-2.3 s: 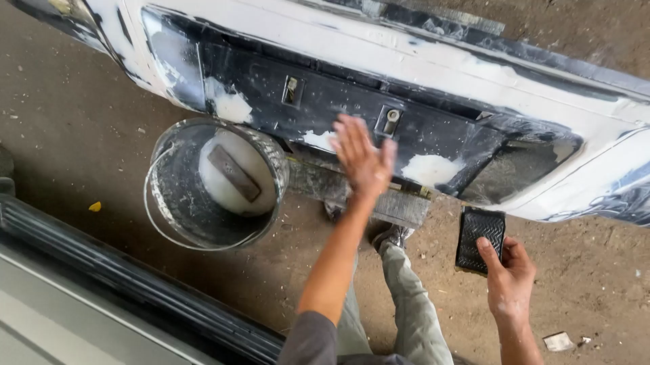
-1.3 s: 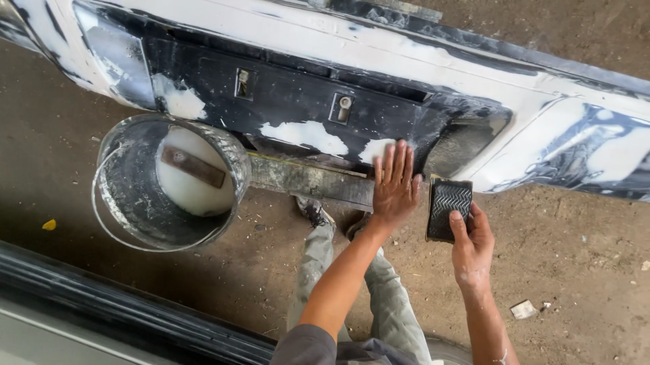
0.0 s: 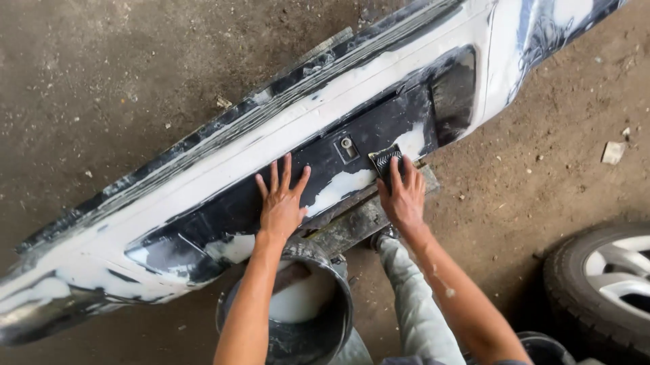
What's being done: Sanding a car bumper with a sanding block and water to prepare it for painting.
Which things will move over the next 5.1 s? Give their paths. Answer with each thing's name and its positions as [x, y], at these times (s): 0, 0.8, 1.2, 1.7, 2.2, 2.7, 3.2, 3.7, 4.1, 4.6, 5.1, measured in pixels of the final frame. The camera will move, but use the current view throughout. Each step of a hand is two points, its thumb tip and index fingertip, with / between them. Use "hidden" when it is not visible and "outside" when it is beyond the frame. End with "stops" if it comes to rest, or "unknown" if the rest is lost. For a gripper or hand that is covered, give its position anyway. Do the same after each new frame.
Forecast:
black sanding block with sandpaper: [388, 165] [403, 141] [414, 128] [400, 162] [405, 156] [412, 151] [398, 161] [402, 157] [414, 147] [395, 150] [406, 142]
left hand: [306, 211]/[309, 168] [301, 213]/[304, 163] [303, 217]/[306, 165] [303, 217]/[308, 164] [308, 215]/[312, 162] [309, 218]/[313, 161] [311, 215]/[316, 159] [308, 213]/[313, 159] [309, 213]/[313, 158] [310, 207]/[311, 154] [307, 208]/[310, 154]
right hand: [381, 176]/[399, 152] [385, 158]/[403, 136] [396, 150]/[413, 129] [391, 173]/[409, 152] [391, 167]/[412, 149] [396, 168]/[414, 146] [395, 166]/[417, 148] [391, 170]/[410, 147] [404, 159]/[425, 138] [381, 169]/[400, 149] [395, 156]/[414, 134]

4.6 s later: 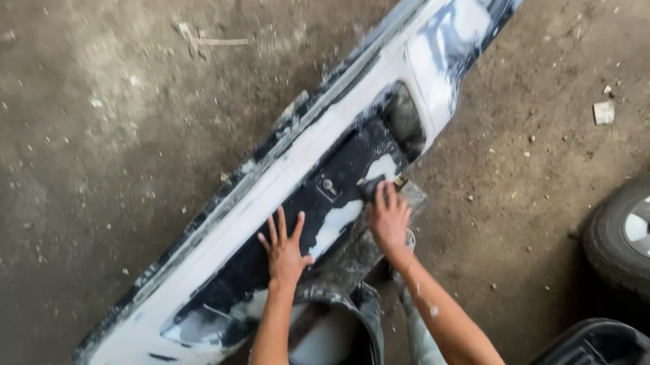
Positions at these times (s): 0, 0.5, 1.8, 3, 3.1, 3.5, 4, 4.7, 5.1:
black sanding block with sandpaper: [376, 191] [383, 182] [395, 189] [372, 208] [378, 176] [379, 165] [372, 199] [373, 211] [451, 200]
left hand: [313, 263]/[302, 214] [311, 265]/[301, 215] [307, 266]/[298, 215] [304, 263]/[295, 213] [303, 263]/[294, 215] [302, 264]/[293, 216] [301, 267]/[293, 217] [298, 267]/[288, 217] [380, 204]/[331, 190]
right hand: [368, 211]/[379, 189] [377, 196]/[388, 173] [376, 211]/[381, 189] [368, 210]/[378, 186] [372, 190]/[383, 167] [367, 189]/[379, 167] [365, 205]/[374, 181] [372, 226]/[379, 199] [447, 203]/[448, 182]

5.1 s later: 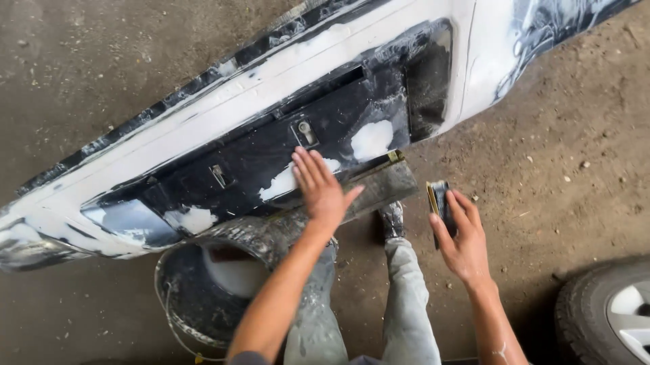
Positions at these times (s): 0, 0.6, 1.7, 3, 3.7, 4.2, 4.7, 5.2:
black sanding block with sandpaper: [441, 211] [474, 220] [374, 255] [396, 147] [357, 171] [379, 171] [380, 170] [413, 122]
left hand: [363, 180]/[310, 145] [432, 135]/[410, 74] [270, 253]/[273, 256] [281, 200]/[272, 147] [282, 194]/[272, 137] [283, 196]/[271, 138] stops
right hand: [432, 213]/[449, 188] [471, 226]/[478, 200] [376, 272]/[381, 245] [380, 162]/[394, 143] [353, 176]/[376, 160] [384, 162]/[409, 153] [383, 158]/[409, 151] [389, 149]/[408, 129]

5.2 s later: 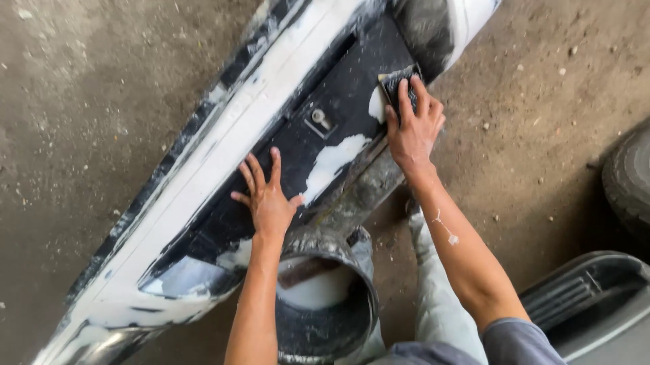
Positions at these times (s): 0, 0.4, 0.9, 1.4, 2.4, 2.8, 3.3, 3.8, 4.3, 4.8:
black sanding block with sandpaper: [402, 89] [373, 142] [400, 116] [404, 112] [376, 141] [380, 142] [367, 152] [389, 117] [362, 158] [382, 125]
left hand: [302, 206]/[275, 156] [298, 205]/[274, 156] [298, 211]/[277, 162] [303, 213]/[281, 166] [296, 204]/[275, 158] [279, 205]/[273, 166] stops
right hand: [388, 122]/[400, 96] [379, 145]/[386, 118] [395, 139]/[399, 110] [400, 144]/[396, 116] [386, 137]/[388, 109] [375, 166]/[372, 136] [370, 150]/[377, 124] [377, 136]/[383, 110] [369, 158]/[371, 134] [370, 150]/[378, 122]

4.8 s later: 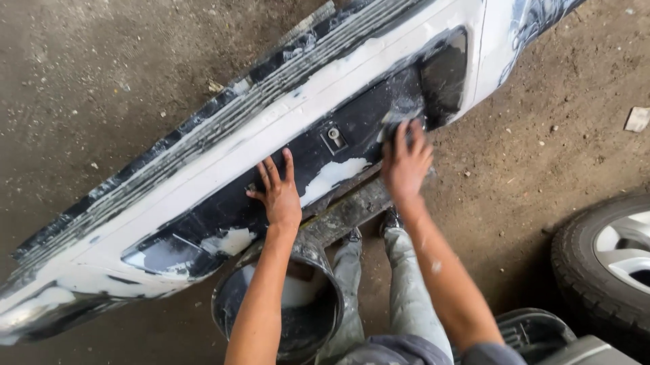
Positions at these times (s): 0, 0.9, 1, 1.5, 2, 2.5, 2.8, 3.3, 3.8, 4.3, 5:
black sanding block with sandpaper: [400, 135] [408, 111] [384, 146] [412, 133] [394, 171] [505, 134] [553, 114] [553, 105] [566, 110] [581, 87] [592, 73]
left hand: [282, 192]/[286, 152] [284, 196]/[287, 158] [284, 195]/[288, 156] [288, 198]/[290, 160] [291, 195]/[293, 159] [352, 165]/[321, 176] [422, 103]/[392, 93] [447, 141]/[434, 119] [436, 113]/[405, 115] [416, 124]/[408, 129] [421, 120]/[412, 123]
right hand: [382, 155]/[397, 131] [391, 140]/[401, 109] [385, 141]/[400, 117] [387, 151]/[393, 133] [392, 177]/[399, 153] [513, 132]/[495, 116] [564, 108]/[543, 92] [566, 100]/[544, 83] [580, 105]/[563, 89] [590, 84]/[570, 69] [601, 68]/[578, 55]

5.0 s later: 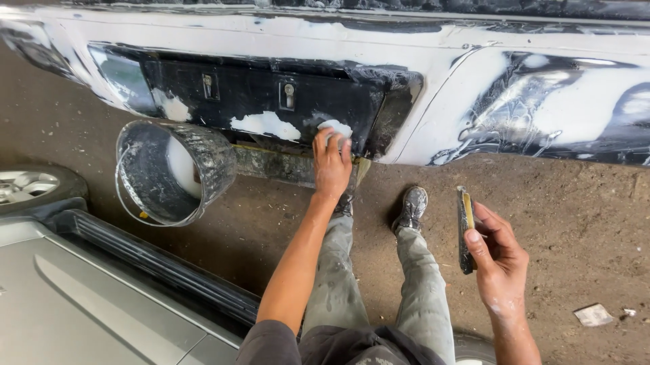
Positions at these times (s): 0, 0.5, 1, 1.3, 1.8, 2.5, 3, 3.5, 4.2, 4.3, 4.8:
black sanding block with sandpaper: [465, 230] [472, 225] [453, 213] [444, 186] [391, 122] [374, 92] [372, 96] [378, 97] [379, 92] [375, 90] [381, 87]
white flake of body filler: [335, 130] [338, 133] [345, 136] [362, 137] [360, 149] [357, 120] [337, 136] [324, 192] [365, 117] [365, 115] [350, 119]
left hand: [348, 142]/[341, 138] [349, 141]/[338, 138] [356, 145]/[349, 147] [377, 158]/[372, 139] [388, 170]/[374, 148] [377, 127]/[372, 123] [339, 146]/[343, 147] [322, 205]/[327, 200] [385, 132]/[374, 122] [383, 134]/[370, 122] [375, 125]/[357, 118]
right hand: [470, 232]/[477, 208] [476, 228]/[486, 203] [456, 216]/[466, 193] [443, 186]/[455, 163] [389, 143]/[382, 118] [376, 112]/[371, 95] [374, 114]/[373, 95] [382, 113]/[381, 94] [383, 108]/[381, 88] stops

